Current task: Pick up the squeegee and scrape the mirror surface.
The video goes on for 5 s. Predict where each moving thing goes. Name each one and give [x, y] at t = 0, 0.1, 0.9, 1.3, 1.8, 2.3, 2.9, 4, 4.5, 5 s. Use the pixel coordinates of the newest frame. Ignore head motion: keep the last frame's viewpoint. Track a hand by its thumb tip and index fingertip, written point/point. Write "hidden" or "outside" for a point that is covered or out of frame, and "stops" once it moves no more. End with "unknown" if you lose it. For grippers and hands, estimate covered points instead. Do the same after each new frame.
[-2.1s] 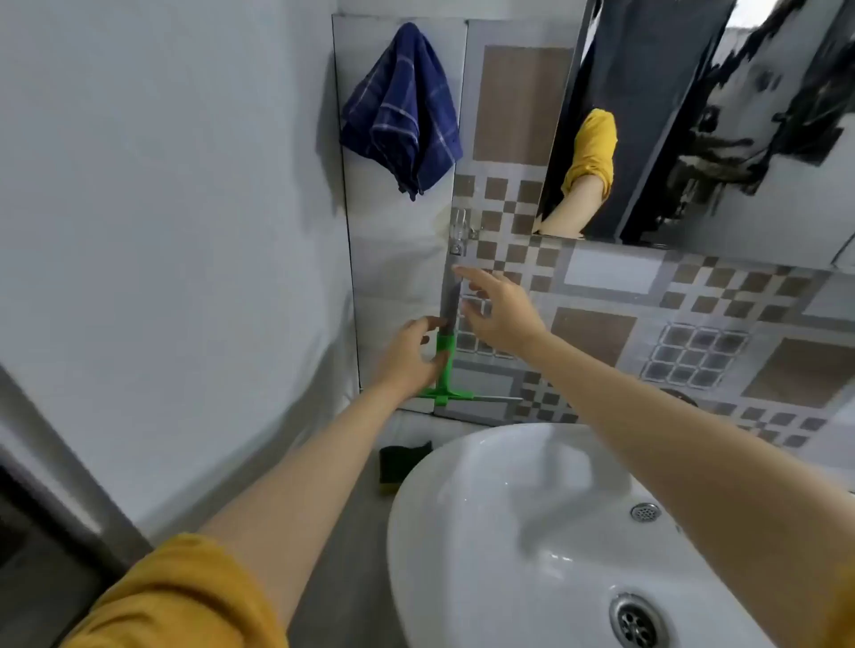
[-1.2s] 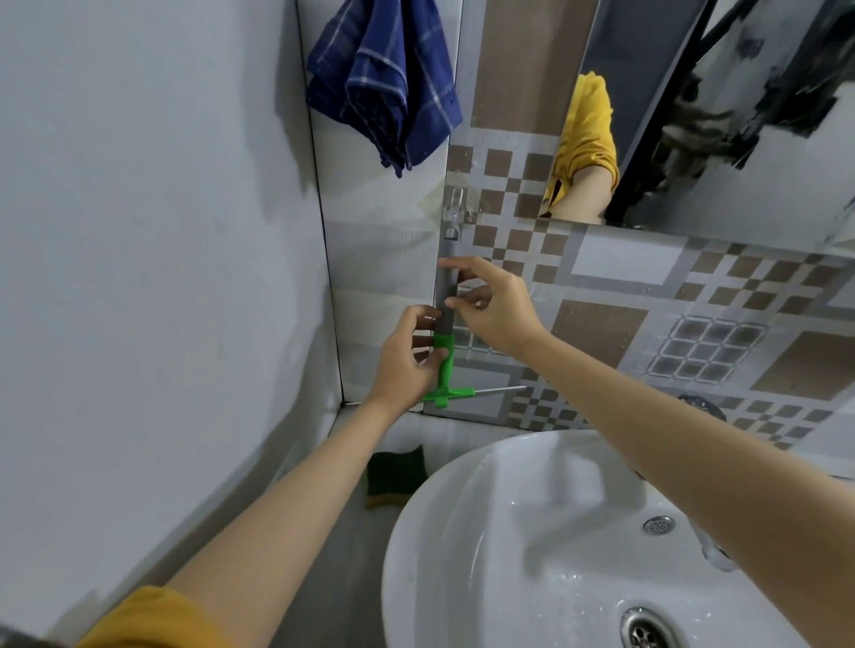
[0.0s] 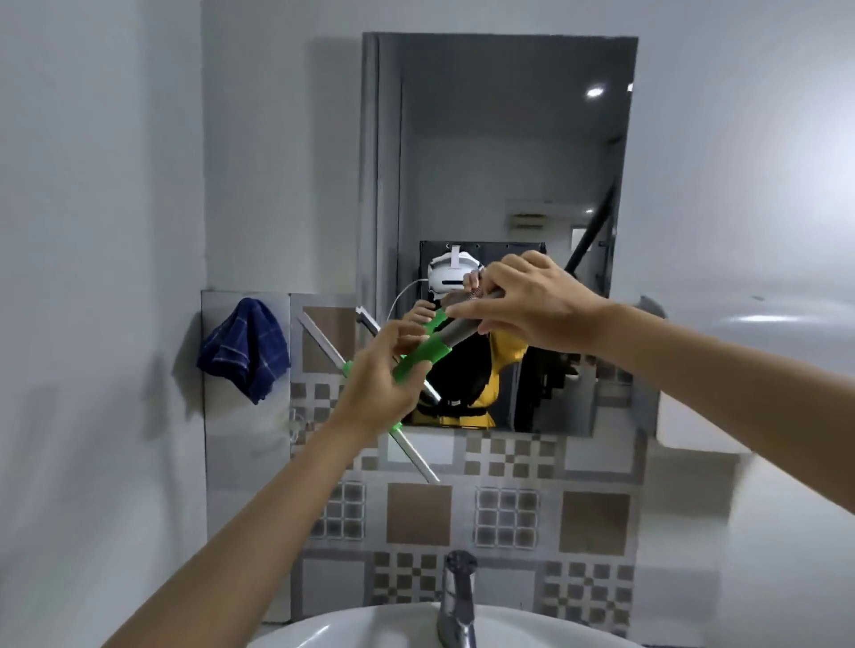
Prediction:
green and gray squeegee: [425, 353] [455, 332] [493, 195] [449, 80] [422, 90] [469, 83] [602, 90] [548, 167] [465, 174] [407, 182]
left hand: [429, 365]/[423, 336] [444, 361]/[436, 328] [450, 225]/[434, 192] [399, 257]/[370, 181] [378, 296]/[363, 213] [376, 301]/[362, 215] [384, 296]/[367, 210] [379, 301]/[362, 217] [376, 298]/[361, 218] [365, 317]/[356, 247]
right hand: [482, 319]/[453, 304] [516, 305]/[488, 290] [536, 222]/[513, 188] [492, 90]/[461, 65] [468, 95]/[438, 70] [514, 93]/[488, 68] [648, 117]/[628, 84] [542, 207]/[559, 181] [443, 206]/[475, 187] [394, 218]/[424, 197]

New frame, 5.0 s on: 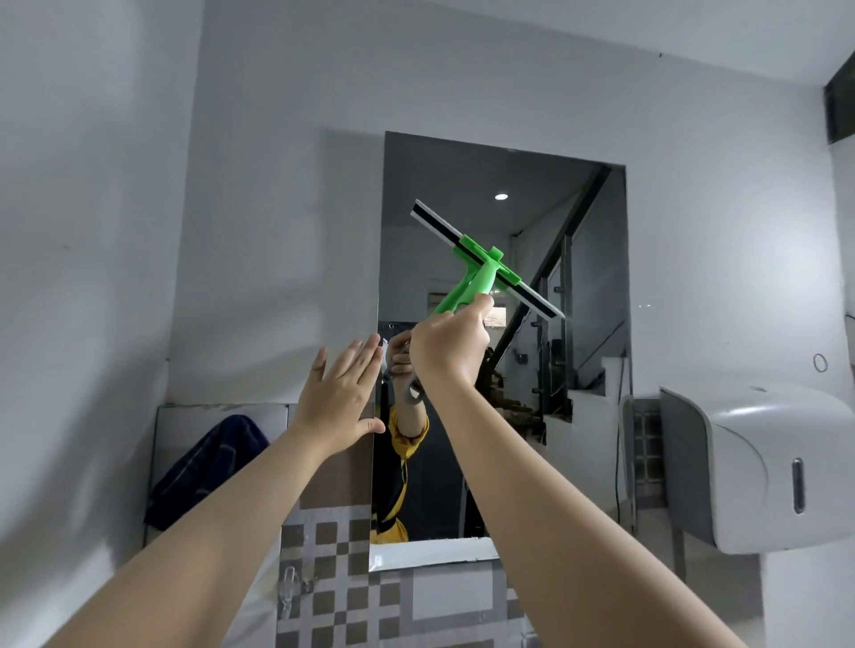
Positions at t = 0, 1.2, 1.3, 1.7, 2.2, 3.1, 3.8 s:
green and gray squeegee: [482, 285] [490, 314] [496, 313] [555, 324] [628, 340] [620, 387] [573, 426]
left hand: [387, 430]/[379, 346] [375, 462]/[374, 388] [374, 475]/[373, 393] [397, 445]/[383, 383] [374, 476]/[379, 388] [369, 479]/[371, 394] [375, 466]/[375, 391]
right hand: [449, 320]/[477, 297] [506, 361]/[507, 320] [523, 359]/[517, 317] [592, 356]/[568, 337] [670, 388]/[657, 346] [626, 439]/[631, 400] [554, 459]/[569, 433]

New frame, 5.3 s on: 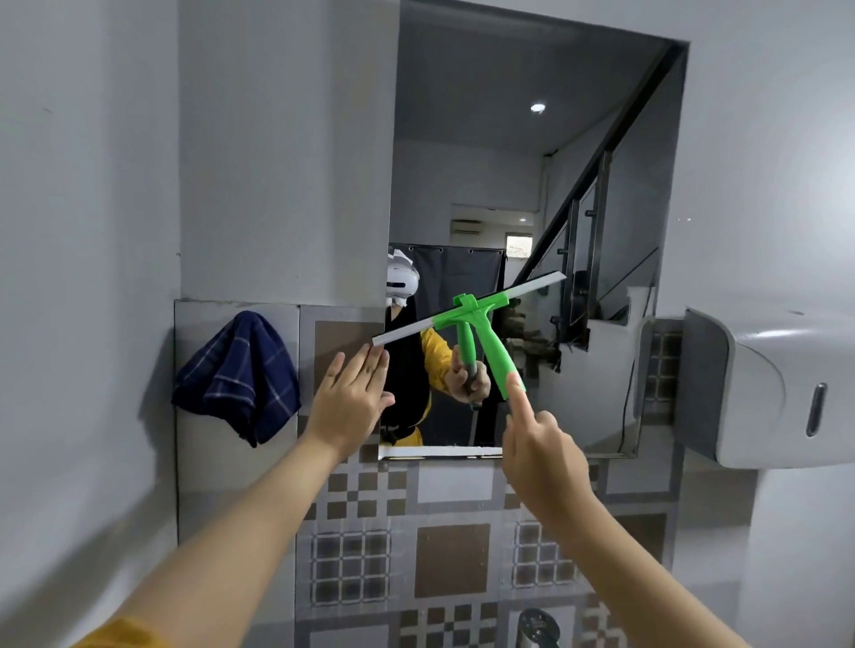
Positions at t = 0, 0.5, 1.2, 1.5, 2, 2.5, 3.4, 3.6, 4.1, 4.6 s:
green and gray squeegee: [497, 358] [498, 357] [523, 376] [567, 388] [625, 407] [616, 436] [543, 462] [514, 467] [460, 484] [430, 499]
left hand: [385, 404]/[377, 358] [394, 412]/[376, 382] [395, 455]/[377, 380] [394, 458]/[379, 381] [393, 459]/[379, 382] [390, 461]/[376, 383] [388, 463]/[379, 384] [387, 465]/[378, 385] [380, 457]/[378, 382] [376, 456]/[369, 383]
right hand: [513, 443]/[513, 386] [522, 445]/[522, 386] [562, 459]/[547, 400] [621, 471]/[600, 411] [676, 481]/[660, 425] [621, 506]/[631, 462] [515, 489]/[537, 471] [482, 495]/[505, 479] [427, 520]/[453, 494] [394, 550]/[423, 511]

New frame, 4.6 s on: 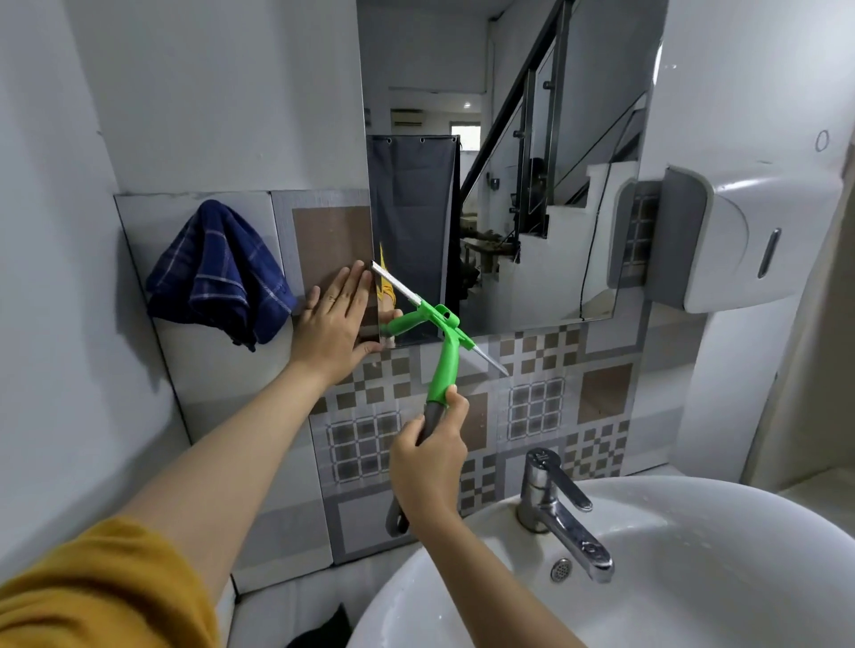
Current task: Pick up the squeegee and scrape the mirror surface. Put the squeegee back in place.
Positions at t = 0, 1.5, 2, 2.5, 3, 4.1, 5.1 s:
green and gray squeegee: [445, 371] [459, 409] [491, 410] [456, 383] [376, 412] [325, 509] [331, 489]
left hand: [379, 346]/[361, 274] [401, 424]/[375, 320] [493, 427]/[503, 397] [483, 415]/[476, 371] [411, 434]/[379, 378] [338, 524]/[319, 488] [330, 494]/[317, 468]
right hand: [419, 418]/[440, 383] [489, 458]/[477, 418] [571, 434]/[544, 404] [517, 327]/[510, 285] [397, 331]/[408, 251] [319, 455]/[315, 397] [322, 432]/[324, 384]

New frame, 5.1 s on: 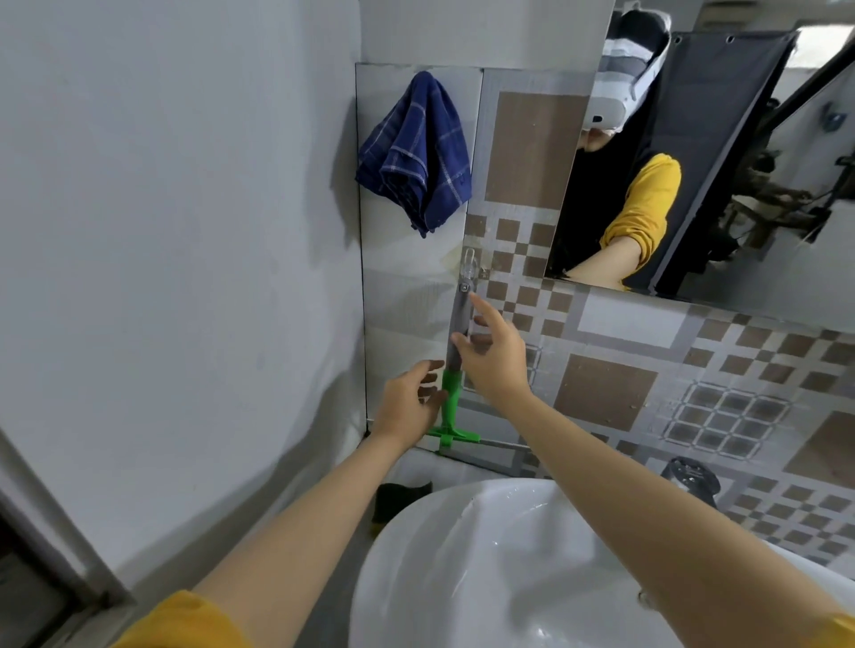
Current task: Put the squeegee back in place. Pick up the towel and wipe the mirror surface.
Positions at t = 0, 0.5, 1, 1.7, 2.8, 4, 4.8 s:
blue plaid towel: [415, 154] [415, 154] [412, 159] [437, 112] outside outside outside
left hand: [446, 390]/[444, 363] [383, 100]/[387, 82] [396, 118]/[403, 103] [389, 36]/[414, 17] outside outside outside
right hand: [457, 333]/[474, 290] [478, 117]/[477, 86] [440, 117]/[442, 98] [494, 29]/[481, 13] outside outside outside

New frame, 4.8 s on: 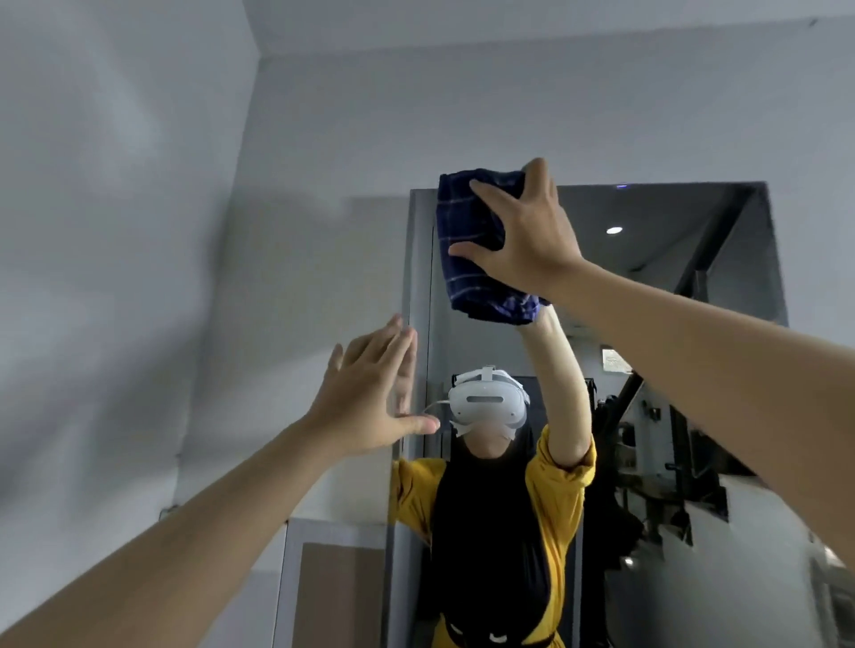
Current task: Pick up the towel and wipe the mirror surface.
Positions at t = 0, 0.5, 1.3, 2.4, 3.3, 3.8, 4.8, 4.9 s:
blue plaid towel: [484, 246] [441, 250] [672, 256] [429, 291] [728, 366] [627, 379] [522, 428] [571, 436]
left hand: [441, 426]/[411, 322] [428, 436]/[406, 323] [438, 436]/[407, 325] [417, 503]/[399, 400] [431, 510]/[401, 400] [430, 510]/[398, 410] [415, 580]/[390, 486] [412, 584]/[391, 484]
right hand: [453, 245]/[478, 180] [421, 226]/[405, 204] [637, 241]/[680, 191] [395, 298]/[420, 242] [695, 348]/[733, 305] [589, 352]/[643, 324] [495, 456]/[497, 392] [543, 461]/[546, 396]

